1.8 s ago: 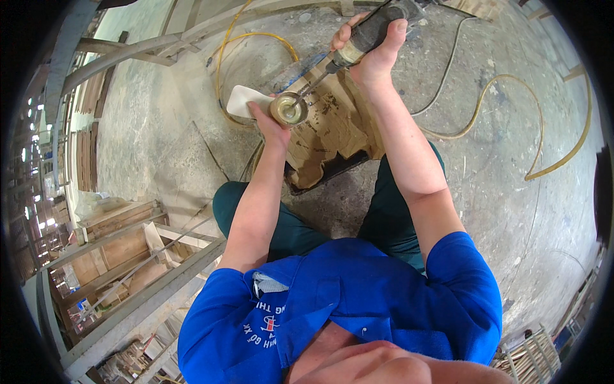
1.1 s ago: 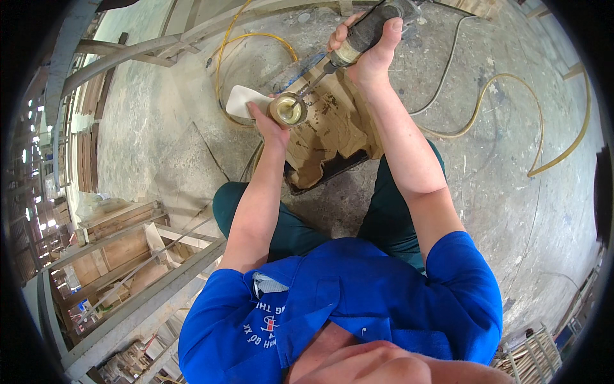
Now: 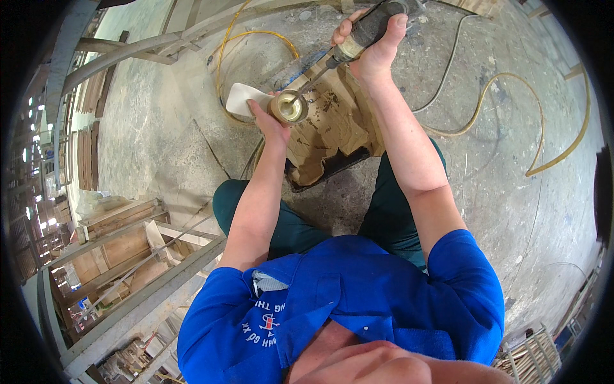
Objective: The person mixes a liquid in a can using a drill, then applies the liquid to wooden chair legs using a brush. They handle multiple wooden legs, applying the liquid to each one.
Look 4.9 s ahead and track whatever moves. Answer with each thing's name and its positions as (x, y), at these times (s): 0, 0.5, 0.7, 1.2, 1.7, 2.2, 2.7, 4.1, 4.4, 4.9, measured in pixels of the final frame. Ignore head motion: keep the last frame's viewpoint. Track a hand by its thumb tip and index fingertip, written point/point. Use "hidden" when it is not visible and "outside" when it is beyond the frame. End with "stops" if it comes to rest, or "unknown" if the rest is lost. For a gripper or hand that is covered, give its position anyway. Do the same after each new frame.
dark electric drill with mixing rod: (368, 29) (368, 28) (369, 28) (369, 29) (368, 29) (367, 30) (366, 30) (349, 38) stops
right hand: (405, 19)/(357, 18) (404, 20)/(356, 18) (405, 19)/(357, 18) (408, 18)/(360, 18) (406, 17)/(360, 19) (399, 17)/(357, 19) (400, 17)/(356, 20) (377, 37)/(327, 32) stops

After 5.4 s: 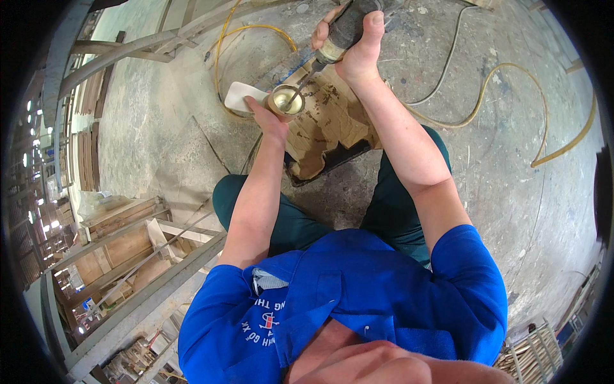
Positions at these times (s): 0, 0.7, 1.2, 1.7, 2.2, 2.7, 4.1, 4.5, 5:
left hand: (245, 99)/(267, 91) (247, 99)/(268, 91) (253, 95)/(284, 89) (254, 95)/(282, 90) (252, 96)/(280, 91) (254, 96)/(280, 91) (248, 98)/(272, 90) stops

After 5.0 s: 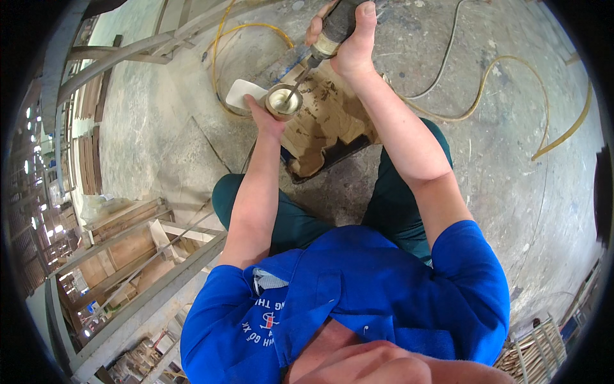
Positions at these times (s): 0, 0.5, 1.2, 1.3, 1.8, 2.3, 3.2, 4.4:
left hand: (244, 96)/(270, 88) (247, 94)/(273, 87) (245, 94)/(269, 87) (245, 94)/(269, 87) (246, 94)/(272, 86) (245, 94)/(273, 86) (245, 95)/(270, 87) (274, 89)/(285, 83)
right hand: (371, 6)/(322, 14) (362, 12)/(316, 23) (369, 7)/(321, 14) (371, 6)/(323, 11) (370, 7)/(323, 7) (378, 5)/(327, 7) (375, 3)/(328, 8) (357, 22)/(309, 25)

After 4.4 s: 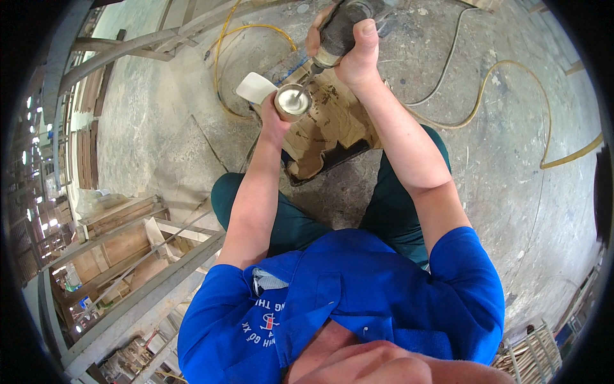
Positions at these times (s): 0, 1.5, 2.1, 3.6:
right hand: (366, 28)/(318, 28) (373, 20)/(324, 22) (383, 20)/(329, 19) (377, 17)/(328, 22)

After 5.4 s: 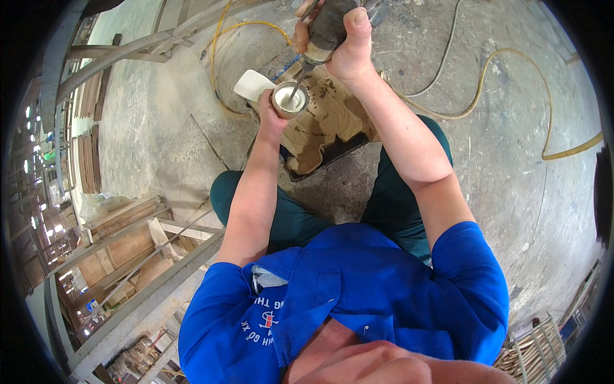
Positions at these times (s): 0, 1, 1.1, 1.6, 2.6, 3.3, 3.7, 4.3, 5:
dark electric drill with mixing rod: (330, 26) (338, 28) (339, 26) (394, 1) (337, 53) hidden hidden hidden hidden
small round can of glue: (290, 99) (289, 103) (289, 102) (241, 100) (260, 203) hidden hidden hidden hidden
flat white plastic scraper: (253, 85) (252, 89) (251, 89) (200, 113) (225, 168) hidden hidden hidden hidden
left hand: (272, 89)/(283, 86) (270, 90)/(280, 89) (270, 91)/(279, 88) (216, 102)/(230, 89) (243, 173)/(265, 166) unknown
right hand: (358, 15)/(303, 13) (378, 14)/(308, 9) (381, 13)/(309, 7) outside (436, 113)/(433, 130) (501, 377)/(490, 373) outside outside outside

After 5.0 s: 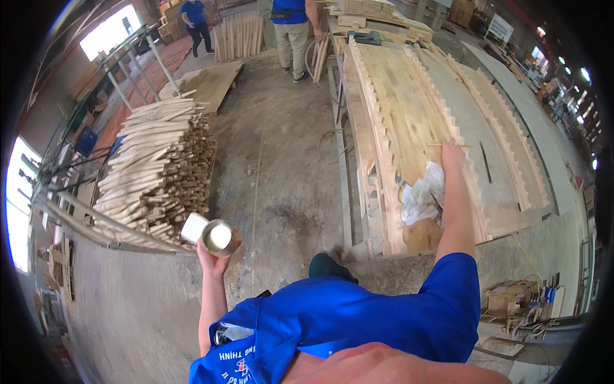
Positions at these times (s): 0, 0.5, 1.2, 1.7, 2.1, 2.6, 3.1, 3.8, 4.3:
small round can of glue: (221, 238) (279, 115) (308, 61) (324, 64) (347, 58) (394, 80) (417, 116) (412, 123) (411, 120)
flat white plastic scraper: (195, 228) (260, 95) (304, 42) (329, 43) (350, 36) (402, 56) (440, 101) (438, 114) (440, 110)
thin wooden applicator stick: (449, 145) (447, 68) (317, 29) (326, 32) (332, 34) (385, 60) (415, 90) (411, 95) (405, 92)
left hand: (201, 234)/(217, 223) (265, 102)/(283, 104) (304, 49)/(315, 52) (325, 50)/(334, 54) (348, 45)/(359, 49) (397, 65)/(407, 74) (433, 103)/(431, 121) (432, 105)/(429, 129) (433, 105)/(429, 127)
right hand: (445, 148)/(445, 142) (442, 72)/(442, 75) (316, 35)/(318, 37) (322, 40)/(324, 44) (335, 37)/(337, 43) (386, 63)/(386, 68) (415, 95)/(415, 101) (413, 99)/(414, 104) (408, 97)/(408, 102)

